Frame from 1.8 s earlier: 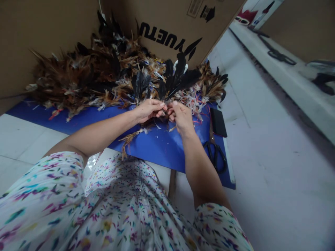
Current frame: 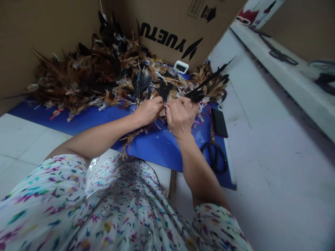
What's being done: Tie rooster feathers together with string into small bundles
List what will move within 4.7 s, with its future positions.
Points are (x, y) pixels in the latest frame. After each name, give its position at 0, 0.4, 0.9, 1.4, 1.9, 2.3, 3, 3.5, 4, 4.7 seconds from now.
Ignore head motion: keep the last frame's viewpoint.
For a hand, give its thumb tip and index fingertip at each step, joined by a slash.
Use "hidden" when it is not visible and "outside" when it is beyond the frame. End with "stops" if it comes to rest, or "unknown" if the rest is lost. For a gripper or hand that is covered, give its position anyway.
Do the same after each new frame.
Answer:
bundle of black rooster feathers: (197, 93) (199, 105) (193, 124) (194, 128) stops
left hand: (163, 108)/(160, 114) (164, 111)/(162, 115) (166, 110)/(163, 115) (168, 106)/(164, 113) (167, 104)/(163, 108) (169, 107)/(163, 103) (171, 103)/(162, 104) stops
right hand: (166, 106)/(165, 107) (168, 105)/(165, 108) (170, 104)/(171, 107) (171, 106)/(171, 107) (168, 106)/(168, 109) stops

